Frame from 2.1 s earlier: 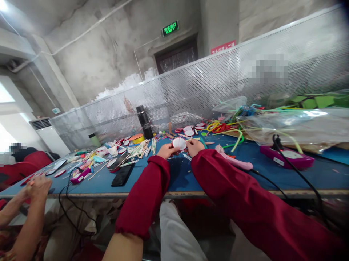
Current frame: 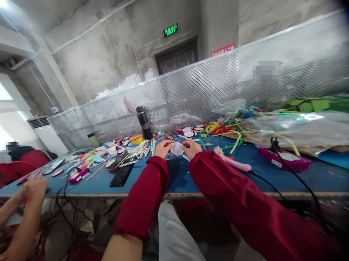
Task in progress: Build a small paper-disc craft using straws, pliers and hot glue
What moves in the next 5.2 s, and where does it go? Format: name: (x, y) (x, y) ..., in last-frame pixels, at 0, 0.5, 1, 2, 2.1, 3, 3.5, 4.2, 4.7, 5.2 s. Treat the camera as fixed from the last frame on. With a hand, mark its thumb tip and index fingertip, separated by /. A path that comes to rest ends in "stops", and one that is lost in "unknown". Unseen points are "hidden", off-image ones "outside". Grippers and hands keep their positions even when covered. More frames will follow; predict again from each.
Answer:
left hand: (174, 143)/(174, 143) (175, 144)/(173, 144) (174, 145)/(173, 146) (178, 146)/(176, 143) (180, 149)/(178, 144) (183, 156)/(180, 148) (175, 144)/(173, 144) (174, 145)/(172, 146) (175, 145)/(174, 145) (181, 152)/(179, 147)

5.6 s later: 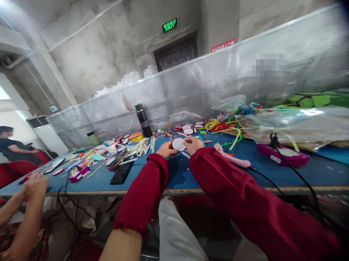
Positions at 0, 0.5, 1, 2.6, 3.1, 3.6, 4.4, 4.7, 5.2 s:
left hand: (181, 153)/(180, 145) (178, 146)/(175, 143) (173, 142)/(171, 142) unknown

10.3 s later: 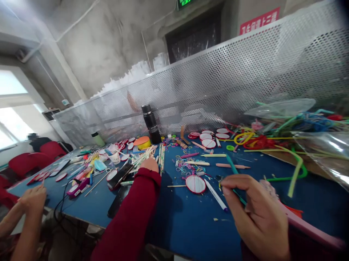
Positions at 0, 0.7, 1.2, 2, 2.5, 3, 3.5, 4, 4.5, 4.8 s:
short pale pink straw: hidden hidden hidden (169, 168) (196, 193) (194, 186) (210, 183) (214, 187) hidden hidden
white pen: hidden hidden hidden hidden hidden hidden hidden (168, 155) (200, 157) (199, 160)
left hand: (154, 163)/(155, 163) (151, 161)/(153, 161) (151, 166)/(154, 164) (166, 151)/(163, 146) (202, 188)/(190, 171) (187, 174)/(188, 169) (156, 165)/(155, 160) (165, 161)/(167, 161) (197, 166)/(201, 170) (199, 175)/(201, 178)
right hand: (227, 189)/(224, 189) (226, 201)/(223, 199) (218, 207)/(216, 207) (203, 191)/(200, 187) (197, 199)/(199, 211) (199, 196)/(199, 201) (208, 193)/(204, 173) (208, 192)/(205, 183) (201, 152)/(198, 158) (199, 156)/(196, 162)

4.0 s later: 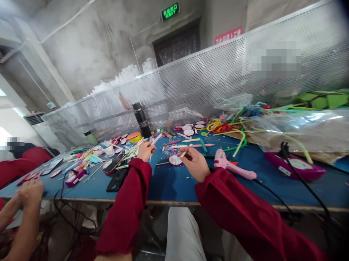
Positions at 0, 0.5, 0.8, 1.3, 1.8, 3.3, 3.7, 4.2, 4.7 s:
short pale pink straw: (185, 152) hidden hidden hidden (167, 149) hidden (167, 139) (167, 139) (153, 141)
white pen: (156, 140) (177, 135) (177, 138) (188, 132) (183, 138) (169, 143) (168, 145) stops
left hand: (154, 145)/(156, 145) (174, 140)/(179, 145) (176, 147)/(179, 151) (177, 152)/(177, 153) (168, 148)/(167, 147) (172, 142)/(175, 139) (167, 139)/(170, 138) (167, 139)/(172, 138) (154, 138)/(157, 139)
right hand: (181, 156)/(180, 152) (178, 132)/(176, 137) (177, 135)/(176, 140) (189, 125)/(186, 129) (185, 128)/(184, 132) (175, 139)/(174, 138) (172, 141)/(169, 141) (171, 141)/(169, 141) (173, 138)/(172, 139)

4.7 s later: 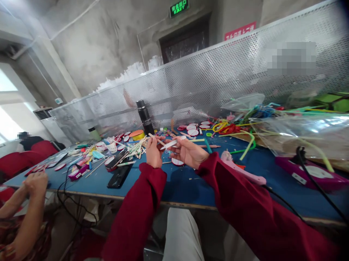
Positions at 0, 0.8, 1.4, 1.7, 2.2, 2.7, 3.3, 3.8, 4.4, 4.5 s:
short pale pink straw: (156, 140) (184, 168) (186, 172) (185, 172) (191, 178) (191, 176) (184, 171) (174, 167) (185, 169) (185, 170)
white pen: (169, 145) (206, 173) (203, 175) (205, 170) (204, 164) (205, 164) (209, 164) (197, 167) (204, 174) (204, 174)
left hand: (157, 136)/(160, 138) (188, 170)/(192, 175) (189, 173)/(193, 176) (189, 172)/(191, 171) (193, 178)/(197, 177) (198, 184)/(202, 181) (186, 173)/(186, 171) (177, 165)/(180, 170) (191, 174)/(190, 171) (191, 174)/(191, 172)
right hand: (177, 138)/(175, 138) (200, 170)/(197, 164) (198, 172)/(198, 171) (200, 169)/(199, 165) (190, 167)/(199, 160) (190, 166)/(200, 161) (192, 165)/(203, 158) (190, 167)/(191, 162) (196, 170)/(195, 168) (195, 170)/(195, 168)

